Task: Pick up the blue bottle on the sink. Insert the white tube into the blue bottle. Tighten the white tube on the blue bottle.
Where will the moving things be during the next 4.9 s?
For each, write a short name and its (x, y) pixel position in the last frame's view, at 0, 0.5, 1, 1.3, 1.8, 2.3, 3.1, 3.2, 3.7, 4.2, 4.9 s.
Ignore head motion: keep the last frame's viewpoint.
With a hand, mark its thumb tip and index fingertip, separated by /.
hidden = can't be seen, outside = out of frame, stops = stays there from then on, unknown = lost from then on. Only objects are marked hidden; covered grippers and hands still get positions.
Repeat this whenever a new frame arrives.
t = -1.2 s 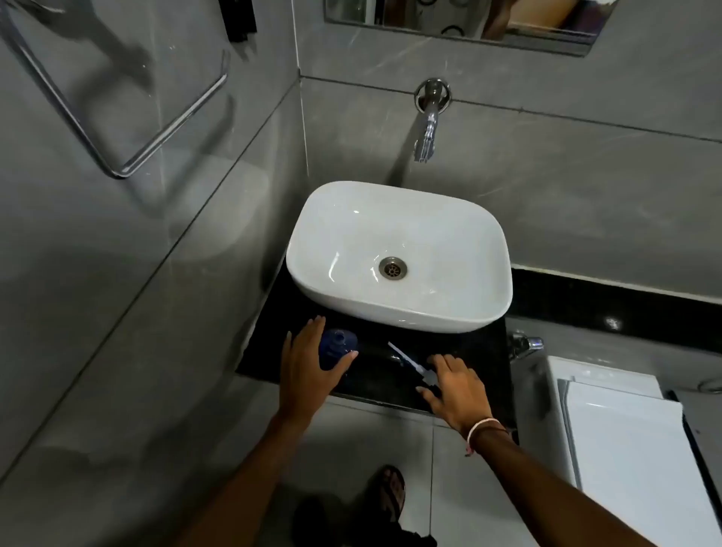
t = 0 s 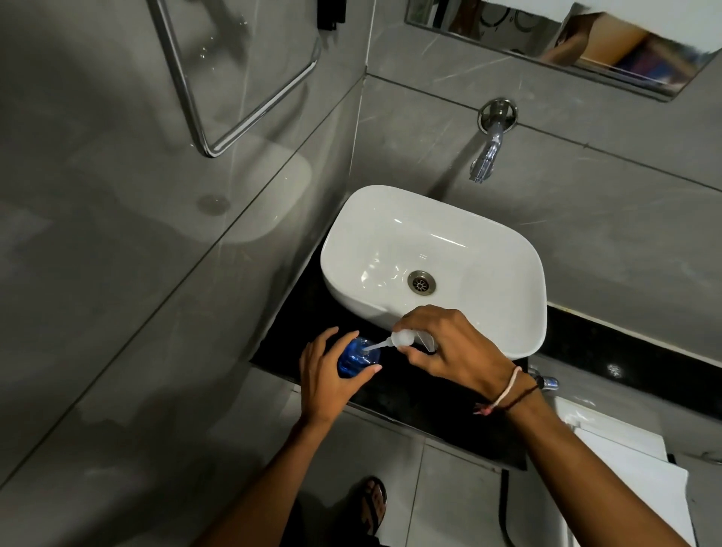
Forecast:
white pump with tube: (400, 338) (363, 348) (364, 346) stops
right hand: (401, 344)/(395, 335) (356, 352)/(363, 340) (363, 365)/(363, 337) (355, 359)/(363, 333) (357, 359)/(370, 333) (355, 359)/(368, 339) (354, 360)/(360, 340) (353, 358)/(363, 341) (359, 358)/(364, 334) (351, 358)/(365, 339) (352, 364)/(362, 333)

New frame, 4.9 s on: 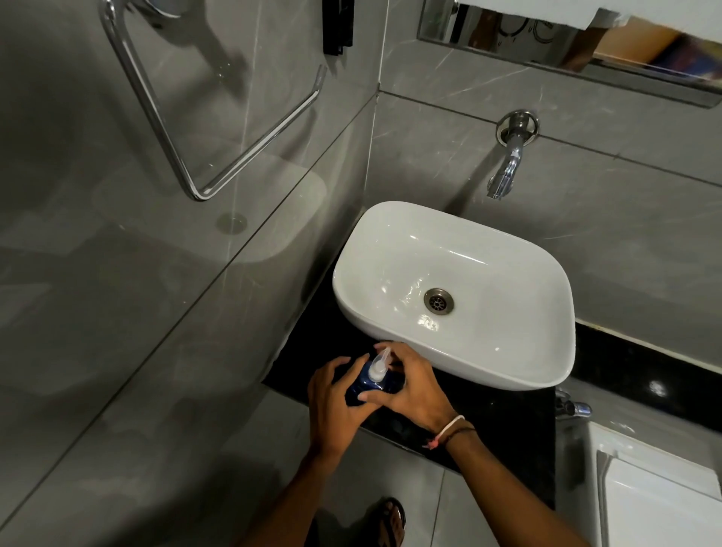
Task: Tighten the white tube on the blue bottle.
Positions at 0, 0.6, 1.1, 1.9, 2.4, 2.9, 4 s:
right hand: (363, 391)/(374, 357) (363, 386)/(379, 363) (368, 385)/(372, 365) (363, 385)/(381, 365) (368, 381)/(369, 362) (367, 377)/(368, 364) (356, 391)/(375, 366)

